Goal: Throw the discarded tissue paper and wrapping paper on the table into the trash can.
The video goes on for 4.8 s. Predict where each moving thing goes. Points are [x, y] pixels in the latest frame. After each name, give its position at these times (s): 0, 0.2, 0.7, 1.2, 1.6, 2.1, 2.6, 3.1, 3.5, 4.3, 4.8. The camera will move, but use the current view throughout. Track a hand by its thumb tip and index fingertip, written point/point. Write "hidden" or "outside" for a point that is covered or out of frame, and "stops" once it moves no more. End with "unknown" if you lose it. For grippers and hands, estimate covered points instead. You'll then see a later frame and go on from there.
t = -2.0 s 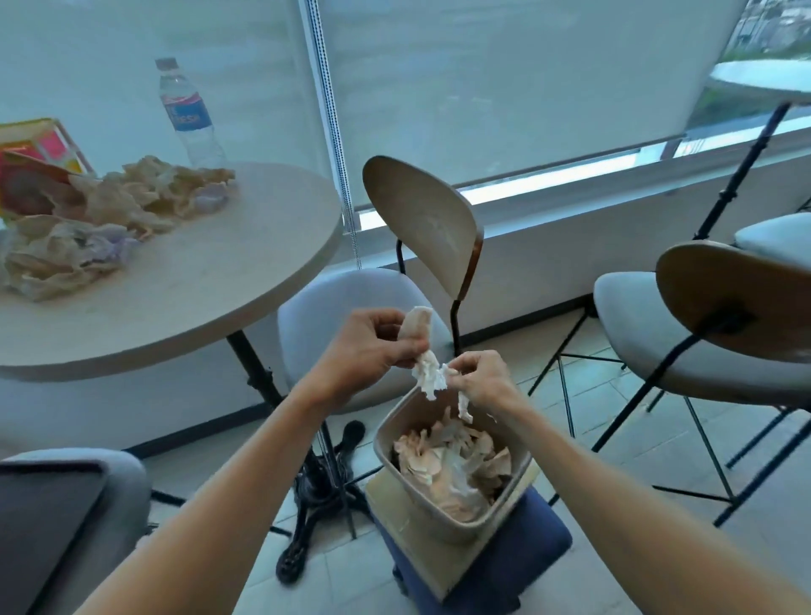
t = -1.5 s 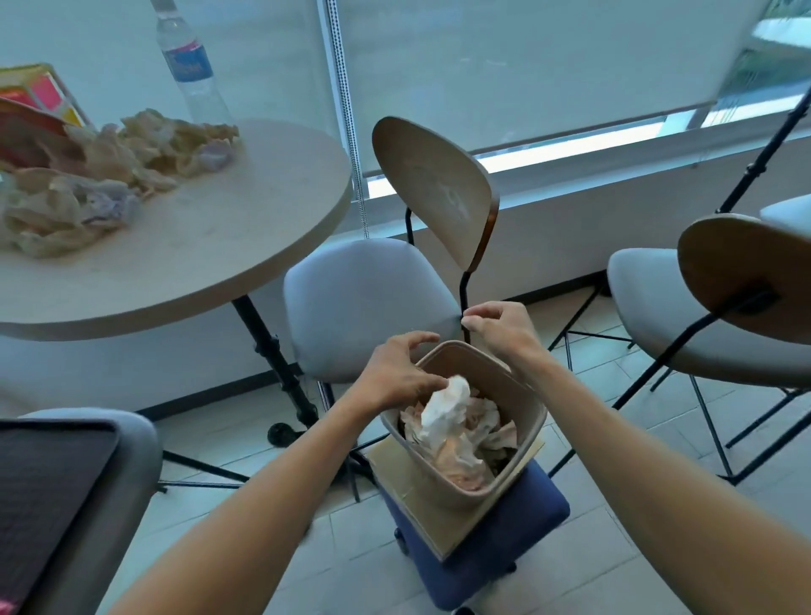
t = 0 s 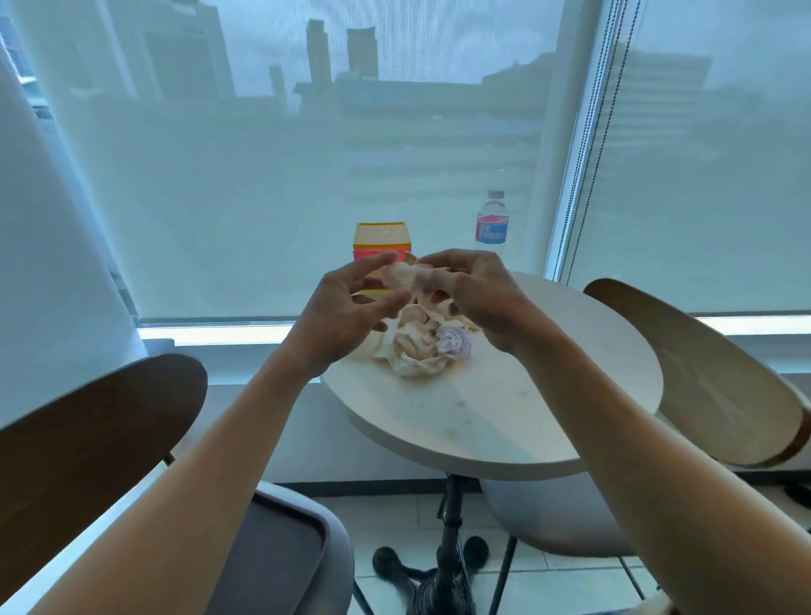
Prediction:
crumpled beige tissue: [408, 275] [390, 287] [396, 318] [539, 351] [734, 418] outside hidden hidden hidden hidden hidden
crumpled lilac paper ball: [454, 339] [454, 339] [470, 324] [641, 333] [752, 456] [787, 571] outside stops
stained crumpled tissue: hidden hidden hidden hidden hidden hidden [541, 398] [491, 373] [456, 355] [378, 310] [385, 306]
torn white tissue piece: hidden hidden hidden hidden hidden hidden hidden hidden hidden [467, 312] [455, 298]
left hand: [408, 294]/[401, 257] [396, 292]/[394, 275] [421, 324]/[420, 312] [568, 366]/[566, 354] [776, 442]/[772, 426] outside [793, 510]/[807, 508] [568, 366]/[581, 363] [446, 349]/[442, 334] [380, 288]/[382, 284] [387, 286]/[388, 283]
right hand: [419, 273]/[414, 269] [422, 282]/[412, 283] [463, 330]/[479, 299] [633, 331]/[635, 322] [754, 458]/[745, 439] outside/[804, 588] outside/[793, 463] [574, 385]/[560, 357] [504, 351]/[512, 357] [467, 322]/[462, 311] [472, 300]/[468, 301]

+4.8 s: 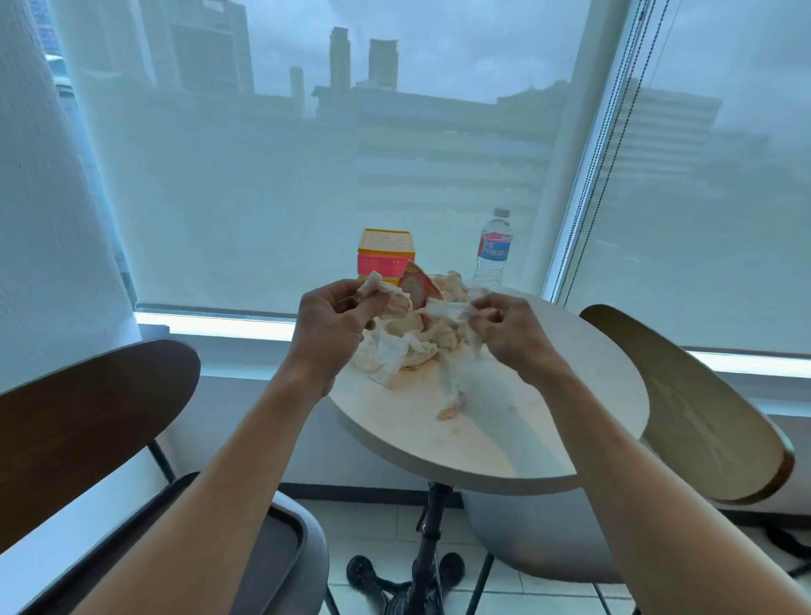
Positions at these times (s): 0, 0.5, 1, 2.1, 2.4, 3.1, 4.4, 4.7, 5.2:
stained crumpled tissue: [384, 311] [501, 319] [781, 464] hidden hidden hidden hidden hidden hidden
torn white tissue piece: [452, 309] [575, 325] [738, 516] hidden hidden hidden hidden hidden hidden
crumpled beige tissue: hidden hidden hidden hidden hidden [432, 346] [468, 331] [581, 374] [775, 535]
small twisted tissue scrap: [450, 408] [450, 408] [450, 408] [450, 408] [450, 408] [450, 408] [522, 355] [647, 393] outside
left hand: [388, 292]/[390, 289] [500, 309]/[506, 304] [769, 439]/[773, 440] [796, 522]/[776, 496] [661, 398]/[656, 382] [427, 331]/[430, 322] [470, 328]/[473, 301] [591, 370]/[590, 343] [800, 540]/[791, 510]
right hand: [469, 313]/[465, 314] [606, 318]/[598, 322] [742, 494]/[748, 485] [731, 481]/[717, 473] [623, 379]/[616, 375] [481, 313]/[483, 323] [524, 337]/[525, 343] [648, 369]/[646, 373] [757, 585]/[756, 584]

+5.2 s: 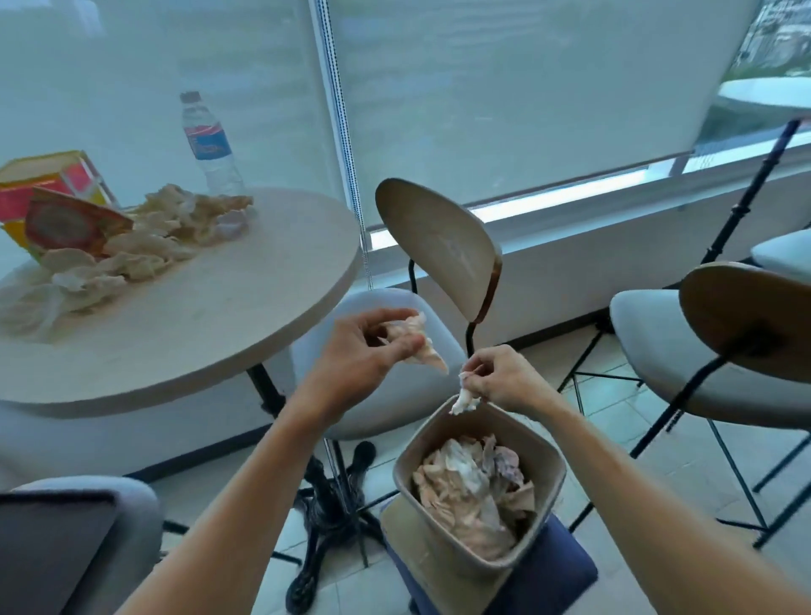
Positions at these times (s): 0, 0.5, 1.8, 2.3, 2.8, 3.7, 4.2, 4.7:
crumpled beige tissue: [413, 340] [493, 471] hidden hidden hidden hidden hidden hidden
crumpled white tissue: [32, 304] hidden hidden [42, 302] outside outside [136, 283] [256, 281]
torn white tissue piece: hidden hidden hidden hidden hidden [52, 246] [225, 246] [323, 264]
left hand: [422, 338]/[423, 316] [510, 462]/[498, 423] [50, 297]/[51, 280] outside outside outside [108, 266]/[87, 252] [242, 260]/[226, 244]
right hand: [460, 379]/[460, 379] [498, 399]/[490, 388] [95, 283]/[94, 269] [40, 313]/[61, 311] outside [57, 249]/[66, 214] [221, 268]/[238, 211] [344, 243]/[343, 244]

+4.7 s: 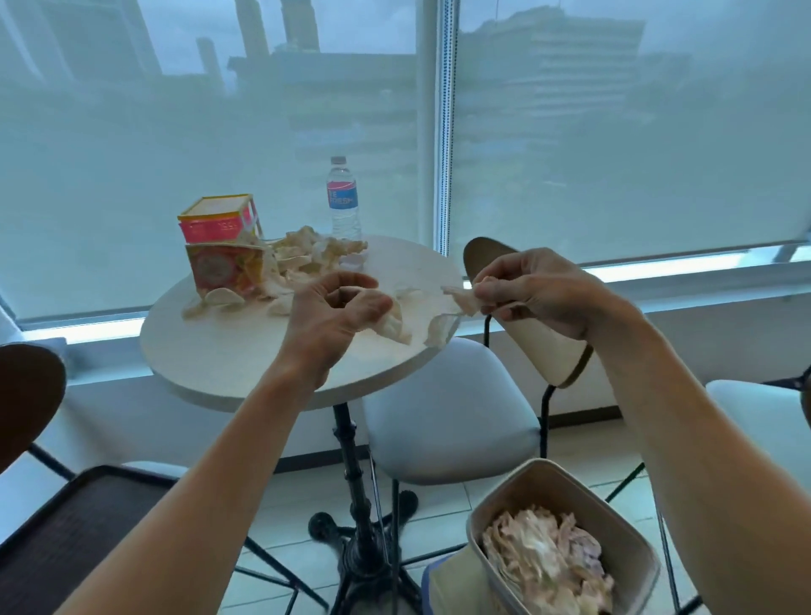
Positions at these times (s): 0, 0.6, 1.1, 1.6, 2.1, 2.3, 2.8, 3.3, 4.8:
crumpled white tissue: [387, 317] [524, 431] [590, 570] [590, 570] hidden hidden hidden hidden hidden
torn white tissue piece: [454, 311] [566, 495] hidden hidden hidden hidden hidden hidden hidden
long thin tissue piece: hidden [399, 310] [399, 310] [399, 310] [312, 293] [243, 281] [166, 287] [231, 290] [628, 557]
small crumpled tissue wad: hidden [296, 305] [296, 305] [296, 305] [294, 303] [293, 302] [291, 300] [327, 271] hidden
left hand: [389, 299]/[379, 284] [550, 411]/[541, 403] [562, 458]/[556, 438] [423, 338]/[429, 328] [274, 306]/[277, 295] [259, 297]/[260, 276] [214, 292]/[208, 283] [263, 289]/[265, 288] [548, 398]/[550, 380]
right hand: [475, 295]/[475, 296] [569, 479]/[567, 475] [568, 421]/[564, 416] [428, 305]/[426, 303] [353, 289]/[354, 291] [269, 288]/[275, 272] [282, 304]/[297, 296] [310, 257]/[331, 277] [587, 413]/[581, 408]

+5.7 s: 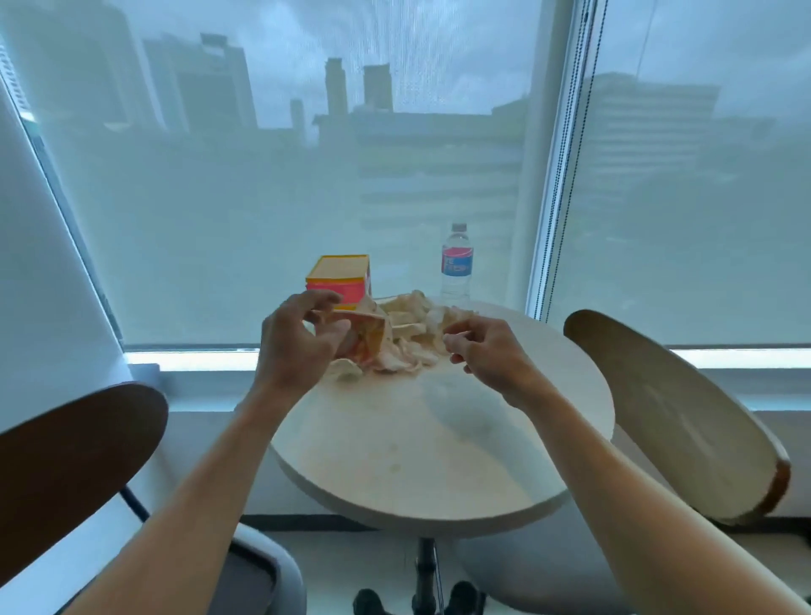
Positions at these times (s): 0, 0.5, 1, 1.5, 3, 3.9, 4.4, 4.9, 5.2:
orange printed paper wrapper: [356, 336] [343, 339] [307, 333] [383, 339] outside stops
white dotted paper wrapper: hidden [390, 317] [377, 331] [479, 323] outside stops
crumpled beige tissue: hidden [394, 369] [394, 369] [394, 369] [394, 369] [371, 366] [358, 365] [285, 360] [283, 362]
curled tissue scrap: [342, 369] [342, 369] [342, 369] [342, 369] [342, 369] [342, 369] [342, 369] [322, 362] [328, 367]
left hand: [346, 324]/[343, 300] [328, 348]/[320, 341] [290, 345]/[283, 340] [376, 353]/[368, 343] outside/[710, 613] [445, 385]/[455, 363] [341, 365]/[334, 338] [286, 357]/[284, 346] [283, 358]/[280, 348]
right hand: [447, 338]/[443, 337] [390, 324]/[389, 298] [371, 328]/[378, 315] [489, 321]/[495, 315] outside [465, 381]/[464, 369] [352, 365]/[361, 367] [307, 360]/[324, 342] [324, 356]/[322, 357]

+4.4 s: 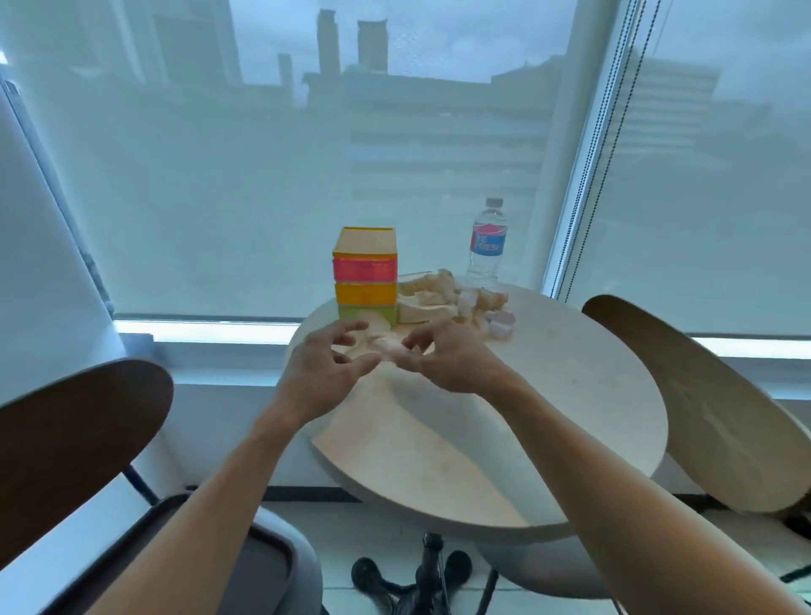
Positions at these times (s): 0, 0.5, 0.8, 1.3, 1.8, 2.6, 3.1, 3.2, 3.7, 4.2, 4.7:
crumpled beige tissue: [390, 349] [310, 342] [308, 344] [418, 350] [637, 422] outside outside outside hidden hidden hidden
curled tissue scrap: [367, 325] [346, 343] [353, 349] [476, 334] [750, 482] hidden hidden hidden hidden hidden hidden
folded beige tissue piece: [451, 336] [451, 336] [451, 336] [451, 336] [451, 336] [451, 336] [451, 336] [451, 336] [451, 336] [423, 323] [396, 314]
left hand: [379, 350]/[368, 320] [317, 340]/[313, 327] [314, 341]/[310, 330] [438, 356]/[434, 341] [715, 451]/[707, 431] outside [782, 517]/[758, 474] [715, 465]/[700, 433] [466, 352]/[462, 338] [420, 334]/[423, 311] [392, 308]/[395, 310]
right hand: [389, 351]/[396, 352] [335, 342]/[350, 322] [354, 339]/[350, 339] [475, 333]/[480, 326] [753, 479]/[756, 470] outside [782, 491]/[765, 481] [728, 441]/[714, 434] [493, 342]/[486, 337] [427, 325]/[429, 330] [442, 315]/[436, 299]

